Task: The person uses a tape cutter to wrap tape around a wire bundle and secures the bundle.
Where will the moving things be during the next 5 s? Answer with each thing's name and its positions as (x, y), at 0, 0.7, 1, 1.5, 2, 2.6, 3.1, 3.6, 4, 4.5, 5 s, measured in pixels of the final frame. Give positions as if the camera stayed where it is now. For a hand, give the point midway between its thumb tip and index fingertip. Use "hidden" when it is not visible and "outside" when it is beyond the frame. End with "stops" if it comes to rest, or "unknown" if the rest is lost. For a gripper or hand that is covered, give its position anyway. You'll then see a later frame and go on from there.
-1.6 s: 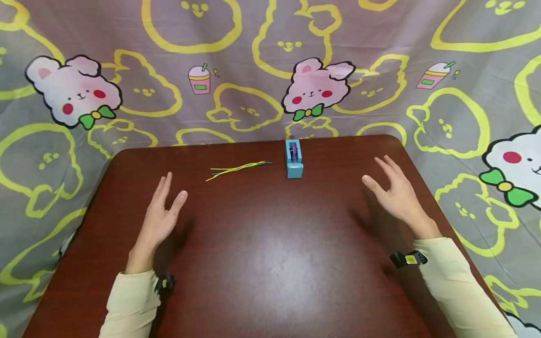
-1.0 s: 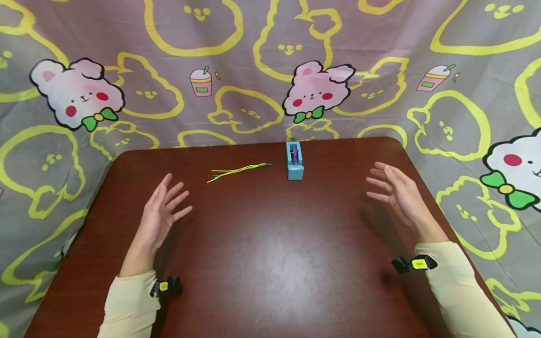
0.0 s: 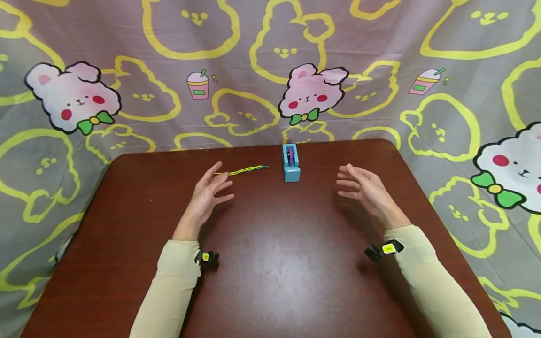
left hand: (223, 168) (276, 154) (285, 154) stops
right hand: (344, 168) (308, 160) (298, 162) (291, 166) (291, 165) (292, 163) (292, 161) (293, 164) (293, 167) (293, 171) (294, 176)

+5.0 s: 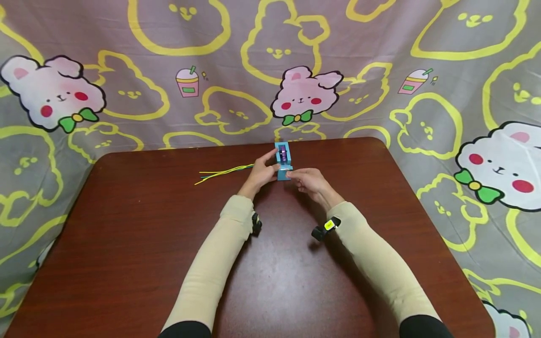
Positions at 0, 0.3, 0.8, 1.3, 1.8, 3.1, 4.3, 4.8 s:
strip of clear tape: (286, 172) (286, 173) (287, 175) (287, 178) (288, 182) (290, 183) stops
left hand: (279, 156) (279, 157) (279, 156) (279, 156) (279, 156) (220, 164) (217, 174) (218, 176)
right hand: (287, 176) (287, 177) (287, 180) (288, 184) (289, 190) (291, 194) stops

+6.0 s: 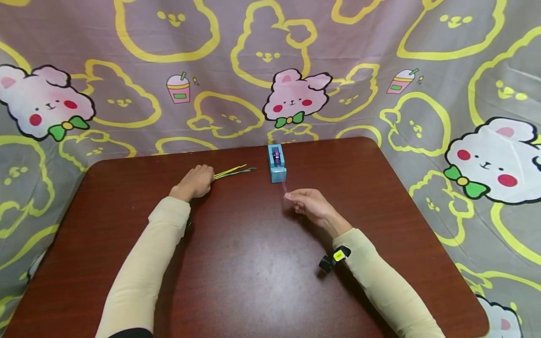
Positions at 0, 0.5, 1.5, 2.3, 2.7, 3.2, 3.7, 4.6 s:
yellow and green wire bundle: (224, 174) (224, 175) (238, 190) (290, 191) (292, 191) stops
left hand: (210, 179) (212, 179) (232, 192) (278, 197) (281, 198) stops

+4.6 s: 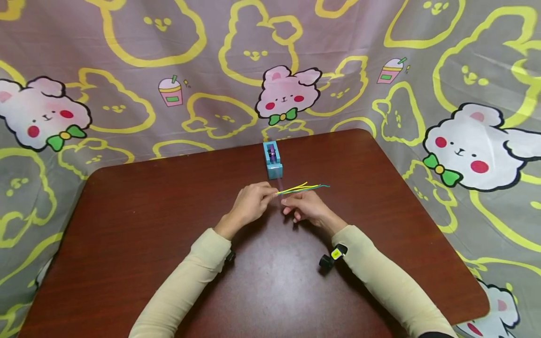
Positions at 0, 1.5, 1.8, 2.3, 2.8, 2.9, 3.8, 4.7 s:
right hand: (282, 203) (279, 195) (279, 192) (284, 193) (292, 180) (290, 184) (292, 197) (293, 196)

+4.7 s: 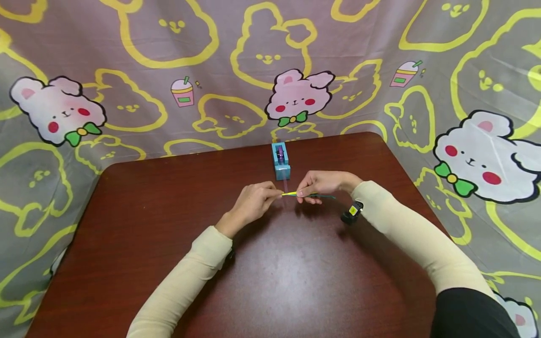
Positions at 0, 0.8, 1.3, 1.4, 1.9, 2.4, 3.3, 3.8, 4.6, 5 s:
left hand: (282, 196) (279, 196) (275, 194) (277, 195) (280, 196) (280, 193) (279, 195) (280, 194) (277, 184) (280, 190)

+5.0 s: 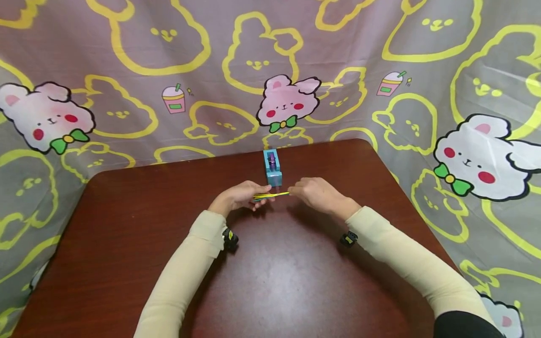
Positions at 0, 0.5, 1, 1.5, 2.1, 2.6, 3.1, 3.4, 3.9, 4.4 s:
right hand: (291, 195) (292, 191) (291, 190) (286, 193) (292, 194) (295, 185) (293, 190) stops

